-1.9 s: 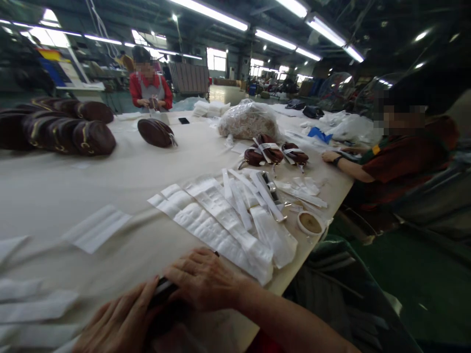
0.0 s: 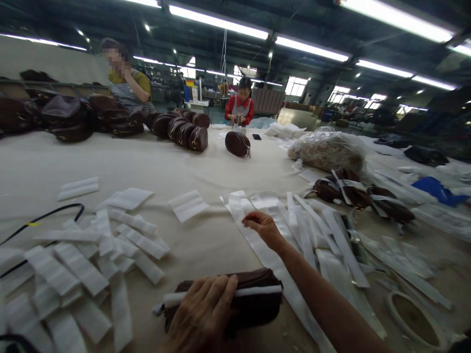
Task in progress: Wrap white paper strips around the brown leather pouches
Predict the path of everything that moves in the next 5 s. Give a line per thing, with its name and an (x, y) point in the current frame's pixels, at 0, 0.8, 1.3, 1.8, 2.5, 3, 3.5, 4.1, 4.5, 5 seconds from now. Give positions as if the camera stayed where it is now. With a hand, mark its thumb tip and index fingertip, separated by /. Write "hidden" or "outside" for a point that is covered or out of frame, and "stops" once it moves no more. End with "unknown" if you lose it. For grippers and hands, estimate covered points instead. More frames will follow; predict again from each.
brown leather oval pouch: (232, 302) (240, 305) (234, 317) (219, 307) (219, 313) (219, 309) stops
long wide white paper strip: (271, 259) (245, 307) (230, 316) (227, 320) (221, 320) (218, 317) (218, 329) (222, 333) (220, 332) (220, 328)
narrow white paper strip: (224, 294) (230, 296) (238, 261) hidden hidden hidden hidden hidden hidden hidden
left hand: (232, 302)/(237, 279) (223, 303)/(236, 289) (217, 279)/(224, 265) (221, 271)/(223, 266) (221, 269)/(223, 267) (219, 268)/(219, 264) (211, 269)/(218, 258) (215, 342)/(225, 314) (209, 336)/(222, 323) (208, 341)/(217, 346)
right hand: (243, 225)/(243, 226) (234, 278)/(225, 275) unknown

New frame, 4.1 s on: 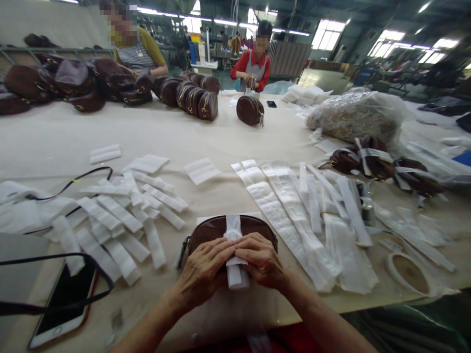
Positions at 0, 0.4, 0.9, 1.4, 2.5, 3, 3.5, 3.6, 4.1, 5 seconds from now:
brown leather oval pouch: (232, 245) (232, 244) (232, 244) (232, 243) hidden hidden (227, 227) (230, 228) stops
long wide white paper strip: (235, 249) (234, 248) (233, 249) (233, 238) hidden hidden (235, 223) (236, 223) (236, 224) (235, 229)
narrow white paper strip: hidden hidden hidden hidden (318, 200) (318, 200) (318, 200) (316, 200) (292, 264) (249, 251)
left hand: (229, 266)/(237, 250) (224, 262)/(234, 255) (223, 265)/(230, 269) (234, 276)/(234, 263) unknown
right hand: (241, 262)/(231, 258) (243, 278)/(229, 262) (237, 283)/(234, 268) (235, 279)/(230, 265) (311, 261)/(312, 246) (416, 271)/(404, 268) (316, 201)/(319, 194) (311, 198)/(315, 191) (304, 247)/(298, 249) (242, 254)/(246, 257)

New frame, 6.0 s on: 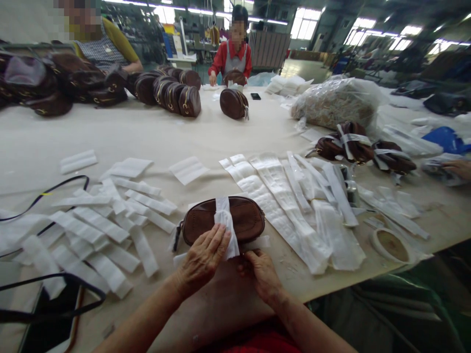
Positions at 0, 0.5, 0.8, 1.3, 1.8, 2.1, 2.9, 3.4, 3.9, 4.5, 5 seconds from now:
long wide white paper strip: (226, 226) (227, 227) (226, 226) (227, 227) (227, 227) (226, 224) (226, 227) (229, 246) (230, 246) (225, 226) (225, 222)
narrow white paper strip: (240, 247) (221, 251) (221, 250) (220, 252) (220, 251) (220, 251) (223, 251) (218, 248) stops
left hand: (219, 249)/(231, 235) (220, 250)/(231, 237) (222, 251)/(232, 239) (223, 253)/(231, 239) (222, 263)/(233, 249) (231, 252)/(232, 250) (228, 248)/(237, 241) (229, 249)/(236, 242) (227, 248)/(235, 241) (218, 253)/(230, 248) (224, 254)/(230, 250)
right hand: (241, 249)/(241, 259) (248, 244)/(240, 239) (249, 243)/(240, 241) (249, 247)/(235, 246) (250, 247)/(236, 245) (249, 248)/(236, 246) (254, 267)/(242, 260) (239, 290)/(228, 288) (242, 310)/(232, 309) (233, 226)/(226, 232) (228, 219)/(228, 225)

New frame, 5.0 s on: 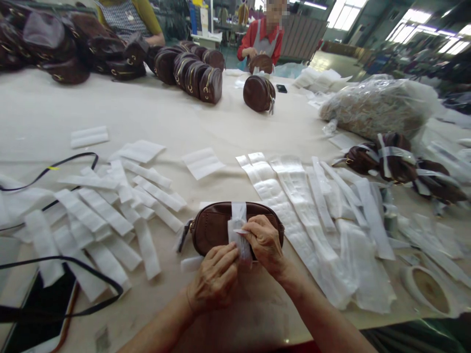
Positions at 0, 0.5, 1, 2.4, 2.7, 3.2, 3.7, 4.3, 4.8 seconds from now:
left hand: (235, 272)/(242, 268) (244, 259)/(248, 247) (242, 254)/(246, 240) (247, 258)/(252, 243) (246, 259)/(249, 245) (244, 255)/(249, 244) (242, 254)/(246, 241) stops
right hand: (242, 228)/(241, 235) (238, 226)/(242, 232) (239, 223)/(241, 227) (426, 224)/(416, 227) (447, 266)/(434, 267) (415, 277)/(417, 284) (258, 239)/(260, 243) (239, 222)/(238, 214) (244, 205)/(241, 205)

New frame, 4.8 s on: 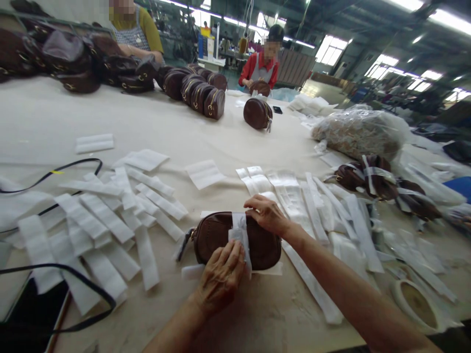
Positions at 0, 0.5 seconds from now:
right hand: (245, 216)/(242, 216) (245, 259)/(237, 255)

